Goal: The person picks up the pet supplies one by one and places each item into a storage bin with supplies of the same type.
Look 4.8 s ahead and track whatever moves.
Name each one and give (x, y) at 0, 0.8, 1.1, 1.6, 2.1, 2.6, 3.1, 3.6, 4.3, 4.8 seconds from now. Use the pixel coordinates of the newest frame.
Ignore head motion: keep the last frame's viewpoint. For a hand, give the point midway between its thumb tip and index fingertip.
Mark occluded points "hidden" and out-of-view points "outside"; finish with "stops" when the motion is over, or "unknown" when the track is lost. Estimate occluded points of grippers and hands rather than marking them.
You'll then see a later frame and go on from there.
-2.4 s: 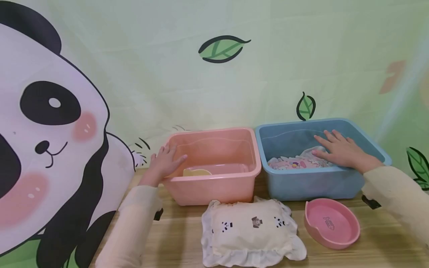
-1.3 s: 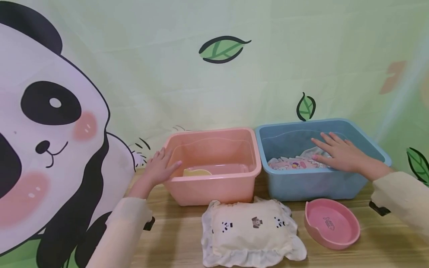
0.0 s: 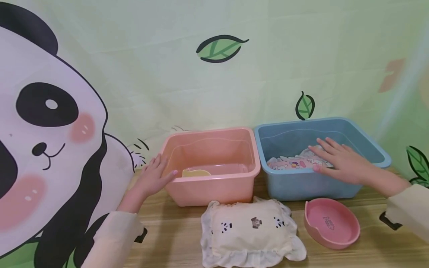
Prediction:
right hand: (301, 156) (300, 165) (300, 168) (299, 174) (296, 179) (294, 186) (294, 189) (297, 193) (301, 196) (304, 196)

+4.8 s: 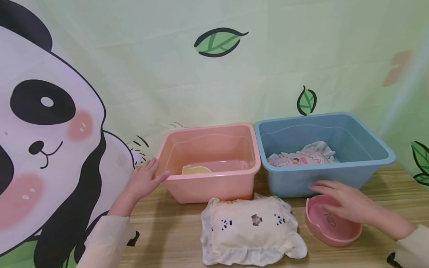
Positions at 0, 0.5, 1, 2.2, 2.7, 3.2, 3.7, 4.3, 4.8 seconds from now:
right hand: (305, 193) (310, 193) (314, 194) (319, 197) (320, 197) (321, 197) (320, 198) (321, 200) (324, 201)

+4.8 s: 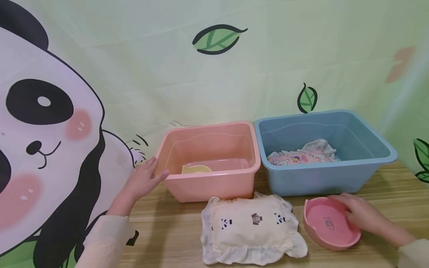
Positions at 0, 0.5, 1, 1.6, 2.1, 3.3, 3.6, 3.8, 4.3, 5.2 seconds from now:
pink cat-shaped pet bowl: (332, 223) (332, 223) (331, 223) (331, 223) (331, 224) (331, 221) (332, 219) (331, 219) (332, 220) (333, 213)
right hand: (325, 199) (325, 199) (325, 199) (325, 200) (325, 201) (327, 196) (325, 194) (324, 192) (323, 192) (319, 183)

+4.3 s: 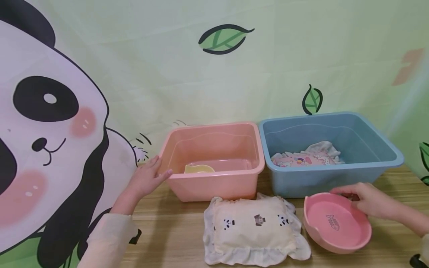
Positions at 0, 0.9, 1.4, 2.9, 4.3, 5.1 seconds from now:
pink cat-shaped pet bowl: (337, 223) (337, 216) (337, 209) (328, 197) (319, 186) (310, 177)
right hand: (327, 194) (323, 186) (323, 178) (316, 167) (307, 156) (298, 150)

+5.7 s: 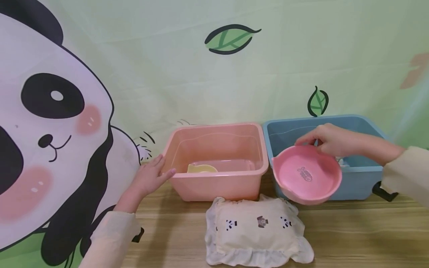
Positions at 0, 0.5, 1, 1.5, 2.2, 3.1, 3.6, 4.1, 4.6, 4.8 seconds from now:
pink cat-shaped pet bowl: (307, 174) (294, 167) (287, 164) (280, 156) (270, 150) (262, 145) (255, 145) (251, 146) (247, 144) (246, 144)
right hand: (296, 147) (284, 141) (280, 138) (273, 132) (265, 127) (257, 123) (250, 124) (246, 125) (242, 126) (242, 125)

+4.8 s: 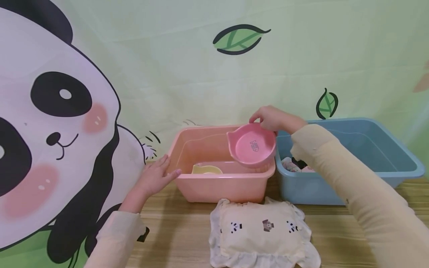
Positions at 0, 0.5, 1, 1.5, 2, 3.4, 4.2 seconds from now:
pink cat-shaped pet bowl: (252, 146) (249, 146) (245, 148) (242, 148) (238, 148) (231, 149) (234, 154)
right hand: (248, 127) (246, 127) (242, 129) (239, 130) (235, 131) (231, 132) (228, 138)

